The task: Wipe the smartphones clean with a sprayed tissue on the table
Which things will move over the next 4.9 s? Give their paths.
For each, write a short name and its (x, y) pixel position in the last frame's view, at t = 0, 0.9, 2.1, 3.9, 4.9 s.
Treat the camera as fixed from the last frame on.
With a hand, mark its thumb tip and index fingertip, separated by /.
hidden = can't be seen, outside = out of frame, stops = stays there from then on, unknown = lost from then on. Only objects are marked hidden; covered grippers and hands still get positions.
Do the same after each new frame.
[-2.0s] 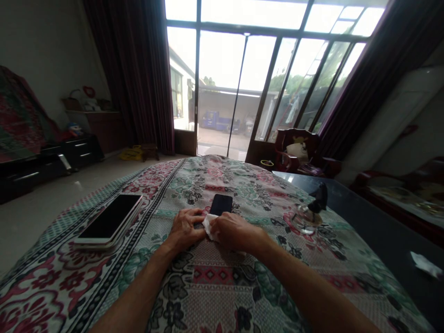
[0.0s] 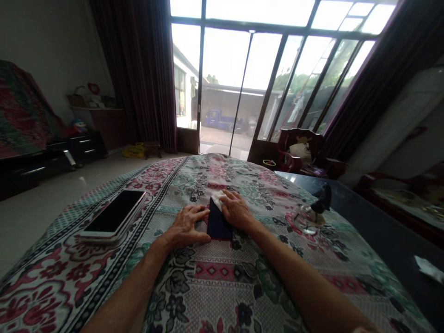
white tissue: (218, 197) (219, 213) (218, 222) (217, 215) (218, 198)
right hand: (222, 204)/(218, 202) (226, 226)/(214, 224) (232, 226)/(221, 231) (223, 221)/(217, 227) (221, 205)/(213, 202)

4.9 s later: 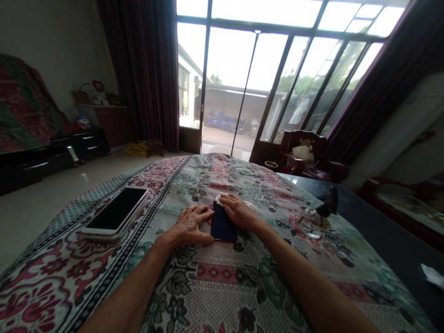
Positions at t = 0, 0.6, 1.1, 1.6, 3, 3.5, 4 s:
white tissue: (221, 199) (227, 202) (226, 201) (236, 232) (220, 201) stops
right hand: (223, 206)/(215, 202) (214, 212)/(208, 211) (229, 209)/(221, 204) (236, 252)/(223, 237) (219, 208)/(213, 204) (220, 207)/(214, 201) (223, 207)/(215, 203)

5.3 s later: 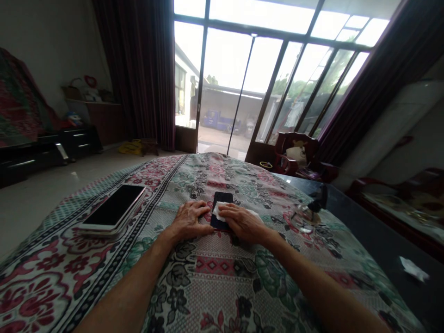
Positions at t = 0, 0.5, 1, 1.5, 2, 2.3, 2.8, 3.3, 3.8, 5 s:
white tissue: (222, 211) (222, 211) (221, 211) (221, 214) (225, 206) (227, 195) (223, 191) (226, 204) (226, 212) (226, 216)
left hand: (212, 229)/(211, 211) (207, 224)/(211, 214) (207, 223)/(211, 213) (204, 221)/(211, 215) (205, 221)/(211, 215) (208, 222)/(211, 212) (215, 224)/(216, 212) (217, 226)/(217, 215) (213, 224)/(215, 215) (211, 223)/(214, 215)
right hand: (225, 219)/(215, 220) (222, 224)/(212, 218) (221, 223)/(211, 221) (217, 228)/(207, 224) (227, 214)/(218, 212) (229, 200)/(221, 199) (221, 198)/(214, 196) (221, 210)/(214, 209) (221, 221)/(215, 213) (220, 227)/(212, 220)

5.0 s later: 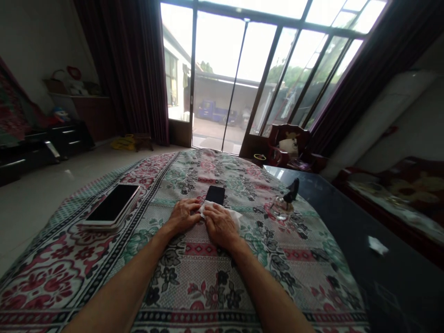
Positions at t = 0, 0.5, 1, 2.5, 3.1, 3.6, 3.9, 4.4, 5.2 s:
white tissue: (212, 208) (209, 206) (211, 190) (220, 191) (231, 205) (228, 205) (209, 202) (206, 200) (201, 204)
right hand: (207, 217)/(200, 212) (209, 210)/(202, 210) (215, 191)/(207, 191) (224, 193)/(218, 193) (227, 205)/(226, 199) (226, 200)/(223, 192) (211, 207)/(207, 208) (211, 209)/(202, 206) (204, 217)/(198, 212)

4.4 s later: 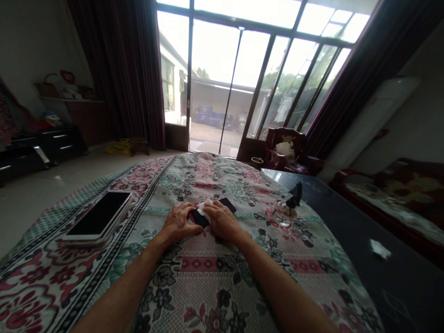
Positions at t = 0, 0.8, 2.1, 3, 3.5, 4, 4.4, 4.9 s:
white tissue: (205, 207) (199, 212) (215, 203) (208, 217) (208, 210) (215, 205) (206, 214) (216, 215)
right hand: (210, 217)/(200, 213) (203, 226)/(195, 221) (217, 211)/(207, 210) (218, 219)/(206, 225) (202, 220)/(191, 220) (216, 211)/(206, 212) (206, 223)/(192, 225) (221, 217)/(211, 213)

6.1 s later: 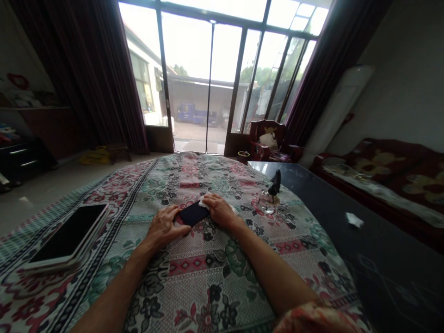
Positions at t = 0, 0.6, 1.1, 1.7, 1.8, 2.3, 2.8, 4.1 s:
white tissue: (205, 201) (207, 201) (190, 215) (208, 197) (209, 198) (191, 215) (203, 202) (203, 205)
left hand: (187, 226)/(183, 212) (188, 226)/(183, 209) (187, 225)/(183, 211) (190, 226)/(183, 212) (189, 226)/(183, 212) (188, 226)/(183, 212) (189, 226)/(183, 212) (179, 222)/(178, 204)
right hand: (208, 204)/(200, 206) (210, 208)/(203, 204) (188, 227)/(179, 225) (211, 200)/(204, 199) (212, 201)/(205, 199) (190, 224)/(182, 225) (207, 205)/(198, 205) (209, 209)/(202, 208)

